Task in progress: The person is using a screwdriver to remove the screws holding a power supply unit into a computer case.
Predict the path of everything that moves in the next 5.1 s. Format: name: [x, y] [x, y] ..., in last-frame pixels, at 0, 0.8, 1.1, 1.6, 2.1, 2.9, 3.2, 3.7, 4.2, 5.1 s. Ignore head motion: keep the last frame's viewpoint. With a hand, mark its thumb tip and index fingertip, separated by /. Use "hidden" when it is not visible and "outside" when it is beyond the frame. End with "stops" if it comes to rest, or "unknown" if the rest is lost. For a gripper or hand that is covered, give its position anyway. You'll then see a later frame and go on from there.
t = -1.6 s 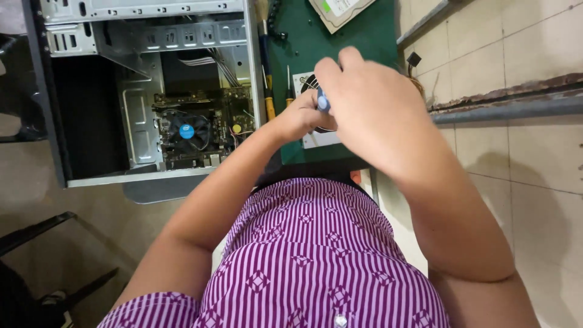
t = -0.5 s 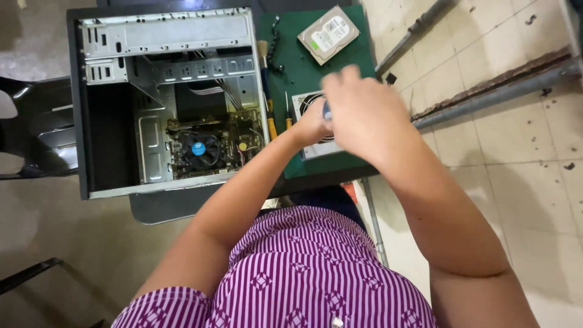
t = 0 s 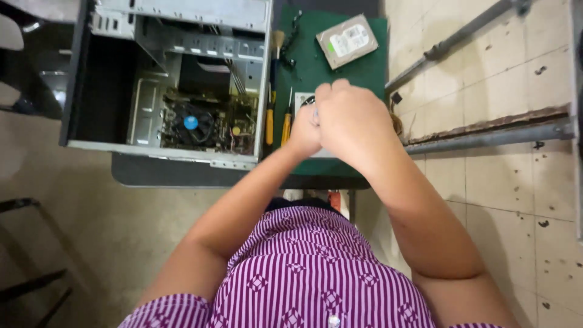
blue-gray handled screwdriver: [317, 117] [312, 116] [325, 115] [315, 122] [327, 104] [317, 114] [314, 111] [342, 38] [264, 40] [272, 68]
left hand: [336, 126]/[328, 128] [331, 138]/[329, 124] [330, 138]/[329, 131] [335, 133]/[330, 130] [335, 123]/[317, 124] [329, 120]/[314, 126] [322, 126]/[307, 121] [353, 63]/[357, 29] [282, 50]/[278, 25] [296, 67]/[292, 46]
right hand: [326, 122]/[331, 108] [314, 126]/[321, 105] [322, 121]/[344, 113] [316, 134]/[323, 109] [318, 112]/[352, 103] [317, 120]/[329, 108] [314, 119]/[329, 111] [322, 57]/[331, 19] [302, 106]/[302, 95] [270, 140]/[267, 128]

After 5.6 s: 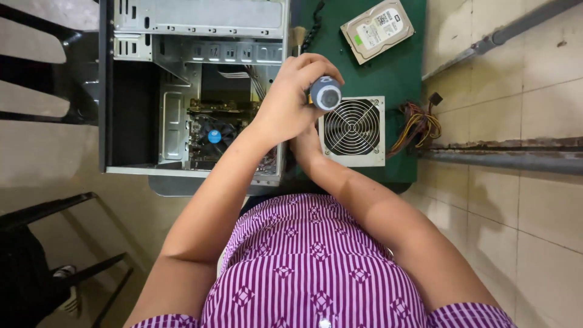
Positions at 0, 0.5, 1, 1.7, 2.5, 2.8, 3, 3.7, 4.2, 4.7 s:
blue-gray handled screwdriver: [323, 94] [297, 74] [316, 150] [306, 145] [306, 151] stops
yellow handled screwdriver: hidden [306, 107] [397, 108] [373, 104] [381, 89] [380, 90] [379, 89] [360, 90] [349, 83] [344, 84]
left hand: [326, 102]/[339, 83] [315, 92]/[308, 60] [323, 194]/[341, 173] [319, 170]/[320, 173] [326, 137]/[334, 104] [324, 141]/[327, 105] [324, 141]/[327, 107] [327, 102]/[333, 94] [331, 100]/[335, 100] [330, 101]/[332, 101]
right hand: [299, 133]/[288, 115] [303, 121]/[305, 120] [427, 109]/[423, 105] [401, 99]/[394, 94] [410, 81]/[404, 78] [407, 83]/[403, 79] [406, 82]/[402, 79] [380, 82]/[377, 80] [361, 73]/[362, 70] [352, 75]/[357, 72]

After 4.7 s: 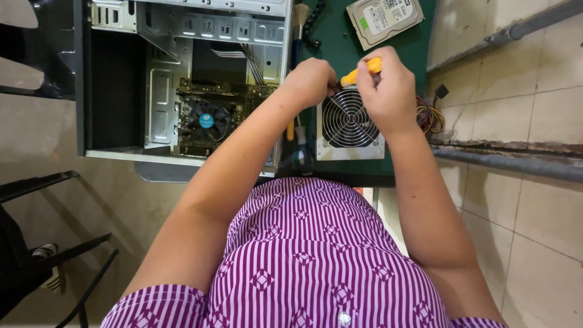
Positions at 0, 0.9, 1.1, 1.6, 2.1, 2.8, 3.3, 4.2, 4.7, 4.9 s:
yellow handled screwdriver: [352, 77] [340, 77] [338, 73] [341, 75] [335, 72] hidden hidden [362, 70] hidden hidden
left hand: [331, 91]/[333, 91] [345, 91]/[331, 93] [345, 91]/[331, 92] [346, 87]/[332, 83] [337, 82]/[326, 85] [325, 78]/[319, 82] [324, 83]/[315, 89] [301, 134]/[315, 134] [332, 151]/[311, 130] [334, 149]/[313, 127]
right hand: [360, 66]/[366, 63] [343, 77]/[348, 67] [345, 74]/[350, 70] [351, 81]/[349, 61] [343, 70]/[346, 58] [346, 66]/[354, 73] [340, 74]/[346, 81] [373, 70]/[393, 89] [296, 100]/[300, 103] [295, 112]/[299, 99]

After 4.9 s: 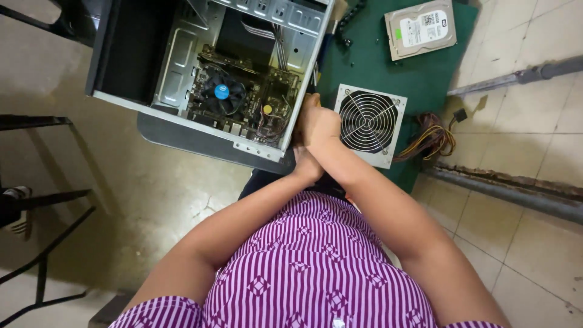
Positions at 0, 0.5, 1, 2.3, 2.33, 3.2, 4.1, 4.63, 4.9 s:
yellow handled screwdriver: hidden hidden [326, 99] [382, 77] [382, 77] [370, 82] hidden hidden hidden
left hand: [343, 151]/[325, 126] [341, 151]/[322, 122] [337, 147]/[315, 116] [369, 94]/[367, 90] [369, 94]/[366, 90] [357, 90]/[351, 93] [355, 83]/[346, 81] [352, 86]/[349, 88] [359, 86]/[353, 85]
right hand: [311, 108]/[317, 96] [304, 114]/[306, 110] [305, 121]/[308, 120] [401, 57]/[404, 62] [400, 57]/[403, 62] [375, 68]/[387, 73] [358, 63]/[384, 77] [377, 78]/[379, 82] [390, 82]/[391, 87]

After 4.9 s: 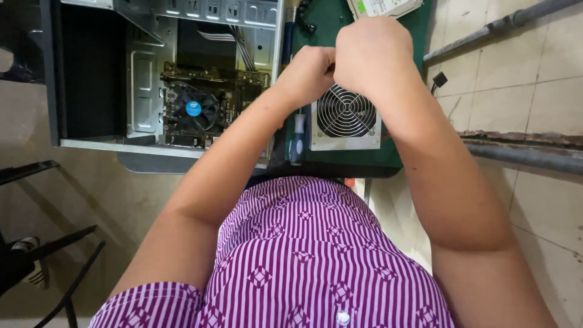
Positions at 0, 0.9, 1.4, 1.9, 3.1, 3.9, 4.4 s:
yellow handled screwdriver: hidden hidden hidden hidden [331, 51] [336, 62] hidden
left hand: [327, 73]/[321, 74] [342, 72]/[349, 68] [331, 74]/[325, 74] [349, 62]/[354, 68] [352, 49]/[330, 61] [355, 62]/[334, 72] [356, 74]/[359, 71]
right hand: [358, 63]/[360, 68] [351, 61]/[355, 67] [346, 62]/[345, 71] [350, 59]/[347, 65] [334, 98]/[332, 80] [333, 100]/[342, 68] [359, 55]/[361, 52]

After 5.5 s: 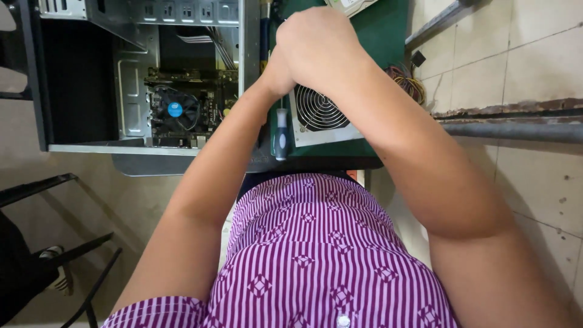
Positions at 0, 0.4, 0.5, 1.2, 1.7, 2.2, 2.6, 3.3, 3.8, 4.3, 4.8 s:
left hand: [249, 122]/[256, 122] [292, 60]/[301, 65] [291, 60]/[301, 65] [287, 71]/[286, 72] [304, 61]/[297, 60] [301, 63]/[305, 67] [288, 65]/[284, 66] [282, 64]/[285, 66] [284, 64]/[278, 69] [291, 61]/[294, 49] [292, 65]/[298, 52]
right hand: [317, 40]/[324, 37] [296, 44]/[292, 45] [296, 42]/[294, 50] [308, 45]/[311, 61] [307, 49]/[305, 61] [309, 52]/[303, 52] [302, 51]/[299, 46] [291, 45]/[294, 40] [292, 41]/[307, 55] [324, 70]/[307, 70] [317, 79]/[301, 73]

